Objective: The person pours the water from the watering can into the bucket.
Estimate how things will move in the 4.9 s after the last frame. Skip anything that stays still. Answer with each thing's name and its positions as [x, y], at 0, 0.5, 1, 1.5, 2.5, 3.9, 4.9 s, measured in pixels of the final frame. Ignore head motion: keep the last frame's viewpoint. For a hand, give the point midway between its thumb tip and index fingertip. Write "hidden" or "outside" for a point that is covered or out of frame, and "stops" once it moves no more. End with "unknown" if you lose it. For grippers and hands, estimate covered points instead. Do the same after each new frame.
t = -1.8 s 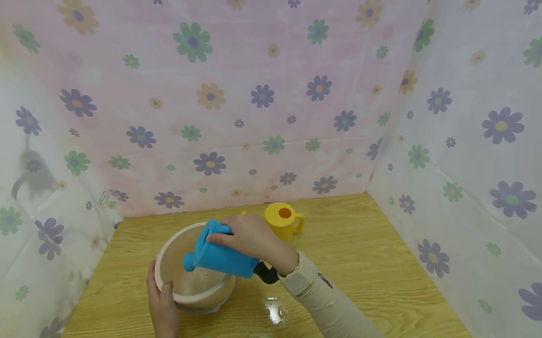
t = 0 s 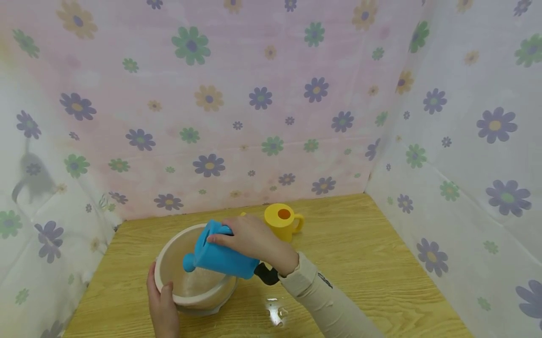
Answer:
blue watering can: [225, 253] [226, 254] [225, 253] [225, 253] [226, 250] [268, 255] [278, 265]
right hand: [225, 242] [226, 243] [227, 242] [227, 242] [229, 237] [287, 255] [309, 263]

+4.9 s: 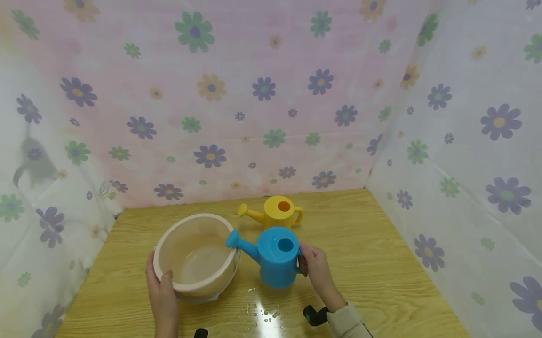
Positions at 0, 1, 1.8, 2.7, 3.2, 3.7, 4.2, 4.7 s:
blue watering can: [278, 256] [289, 254] [284, 257] stops
yellow watering can: [279, 212] [279, 212] [279, 212] [279, 212] [279, 212] [279, 212] [278, 218] [289, 220]
right hand: [308, 256] [321, 248] [312, 251] [308, 241] [311, 219] [305, 205] [298, 217] [309, 231]

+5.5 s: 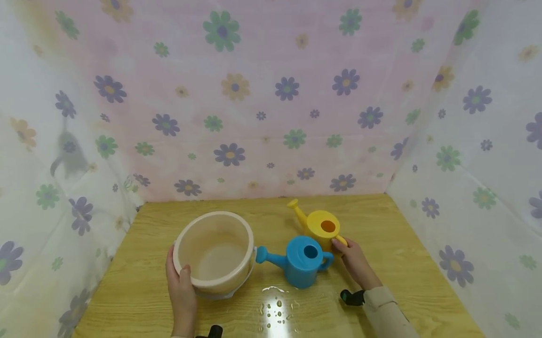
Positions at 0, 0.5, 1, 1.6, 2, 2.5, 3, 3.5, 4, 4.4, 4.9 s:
yellow watering can: [322, 230] [325, 228] [331, 223] [331, 229] [320, 245] [299, 263] [285, 264] [283, 267] [278, 271] stops
right hand: [338, 243] [343, 239] [349, 232] [357, 238] [351, 258] [329, 272] [316, 268] [312, 269] [302, 271] stops

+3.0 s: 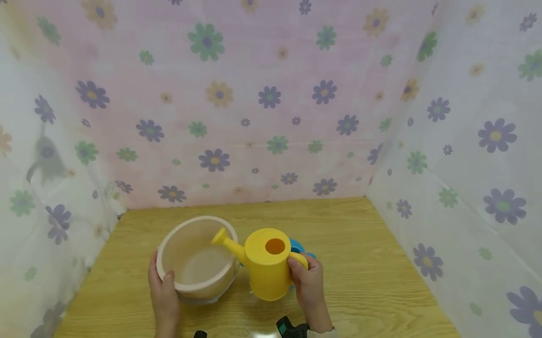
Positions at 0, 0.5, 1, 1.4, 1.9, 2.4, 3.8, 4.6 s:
yellow watering can: [268, 263] [266, 266] [262, 270] [261, 272] [263, 273] [262, 273] [260, 276] [259, 277]
right hand: [298, 267] [295, 268] [285, 270] [284, 273] [284, 273] [283, 271] [280, 273] [279, 275]

